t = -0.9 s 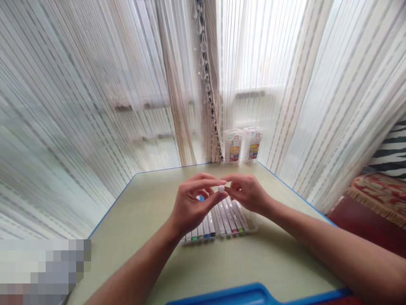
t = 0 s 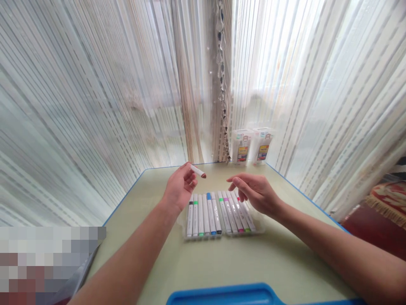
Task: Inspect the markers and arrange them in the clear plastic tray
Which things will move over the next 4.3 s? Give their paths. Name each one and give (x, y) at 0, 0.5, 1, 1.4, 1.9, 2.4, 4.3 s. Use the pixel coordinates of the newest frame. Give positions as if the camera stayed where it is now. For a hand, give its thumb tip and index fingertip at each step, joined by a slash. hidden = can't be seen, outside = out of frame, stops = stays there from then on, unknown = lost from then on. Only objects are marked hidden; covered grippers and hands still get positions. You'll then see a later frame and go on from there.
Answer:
white marker with brown end: (197, 171) (201, 173) (225, 188) (226, 190) (251, 193) (253, 210) (254, 212)
left hand: (192, 165)/(191, 165) (197, 167)/(197, 166) (220, 176)/(215, 169) (221, 177)/(219, 167) (211, 176)/(211, 170) (214, 183)/(217, 175) (243, 190)/(248, 192)
right hand: (235, 180)/(228, 185) (233, 180)/(227, 186) (224, 197)/(224, 192) (223, 198)/(227, 195) (250, 194)/(255, 199) (249, 204)/(257, 213) (260, 233)/(252, 216)

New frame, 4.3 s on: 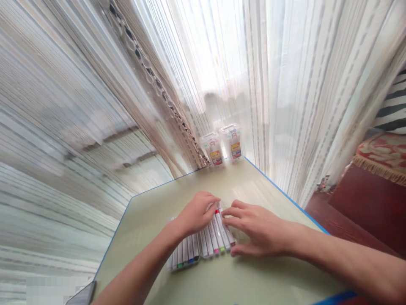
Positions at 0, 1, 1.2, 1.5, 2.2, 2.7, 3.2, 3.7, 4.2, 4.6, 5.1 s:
white marker with brown end: (228, 228) (221, 238) stops
left hand: (217, 205)/(224, 204) (172, 216)/(178, 214) (170, 219)/(177, 214) (170, 220)/(175, 216) (174, 217)/(177, 213) (173, 218)/(177, 212) (173, 218)/(177, 213) stops
right hand: (233, 252)/(226, 232) (192, 218)/(193, 217) (180, 221)/(177, 220) (176, 221)/(172, 223) (177, 219)/(175, 222) (180, 216)/(179, 221) (186, 214)/(185, 220) (186, 214)/(184, 219) (190, 212)/(187, 220) (192, 210)/(190, 217) (195, 211)/(193, 217)

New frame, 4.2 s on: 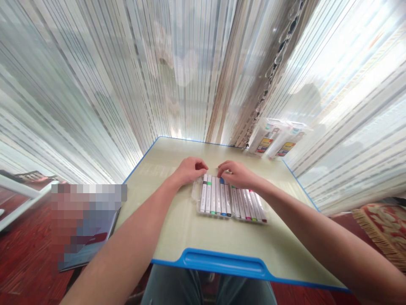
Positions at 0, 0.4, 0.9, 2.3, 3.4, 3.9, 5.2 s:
left hand: (206, 172)/(207, 172) (207, 172)/(207, 171) (207, 172)/(208, 173) (216, 177)/(212, 180) stops
right hand: (224, 175)/(218, 180) (226, 175)/(221, 180) (230, 177)/(225, 181) (245, 180)/(237, 182) (243, 183)/(237, 184) (244, 183)/(238, 184) (248, 180)/(244, 184)

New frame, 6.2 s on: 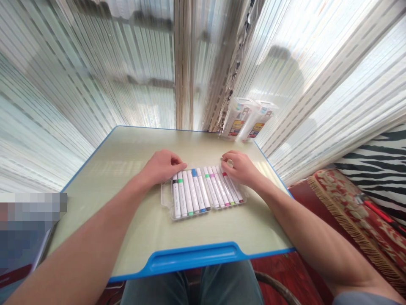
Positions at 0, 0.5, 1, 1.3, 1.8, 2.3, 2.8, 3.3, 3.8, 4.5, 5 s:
white marker with brown end: (237, 189) (237, 189) (237, 189) (237, 189) (237, 189) (237, 189) (237, 189) (238, 178) (235, 179) hidden hidden
clear plastic marker case: (206, 189) (206, 189) (206, 189) (206, 189) (206, 189) (206, 189) (206, 189) (211, 188) (217, 187) (221, 183) (220, 179)
left hand: (188, 166)/(183, 171) (188, 166)/(183, 171) (188, 166)/(183, 171) (198, 170)/(195, 159) (202, 181)/(198, 159) (178, 166)/(168, 158) (163, 179)/(156, 173) (172, 172)/(175, 169) (192, 162)/(194, 155) (214, 172)/(211, 156) (231, 197)/(225, 168)
right hand: (224, 164)/(224, 168) (224, 162)/(225, 169) (227, 159)/(224, 162) (214, 168)/(211, 157) (212, 178)/(210, 157) (232, 151)/(234, 164) (229, 154)/(232, 165) (233, 149)/(231, 156) (235, 148)/(227, 154) (230, 164)/(218, 151) (222, 172)/(216, 152)

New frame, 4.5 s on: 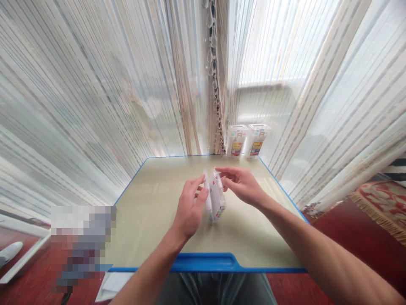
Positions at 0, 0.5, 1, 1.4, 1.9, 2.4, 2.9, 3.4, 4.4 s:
clear plastic marker case: (214, 197) (213, 193) (210, 198) (204, 199) (199, 202) (201, 204) (200, 204) (207, 203) (208, 165)
left hand: (206, 187)/(207, 176) (223, 209)/(217, 184) (204, 201)/(201, 185) (196, 200)/(195, 186) (178, 194)/(184, 195) (181, 197)/(181, 198) (180, 196)/(181, 195) (194, 194)/(196, 195) (198, 171)/(200, 165)
right hand: (221, 180)/(214, 171) (214, 188)/(211, 172) (219, 182)/(219, 169) (219, 189)/(214, 185) (212, 198)/(210, 192) (210, 189)/(210, 194) (212, 187)/(210, 192) (218, 176)/(218, 190) (223, 171)/(219, 166)

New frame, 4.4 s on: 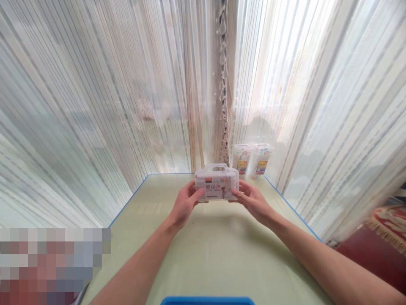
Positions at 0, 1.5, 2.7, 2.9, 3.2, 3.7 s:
clear plastic marker case: (217, 184) (218, 185) (219, 194) (219, 189) (217, 186) (214, 194)
left hand: (206, 190)/(207, 184) (205, 197)/(205, 183) (205, 200)/(204, 186) (204, 198)/(203, 185) (204, 193)/(202, 183) (198, 187)/(202, 195)

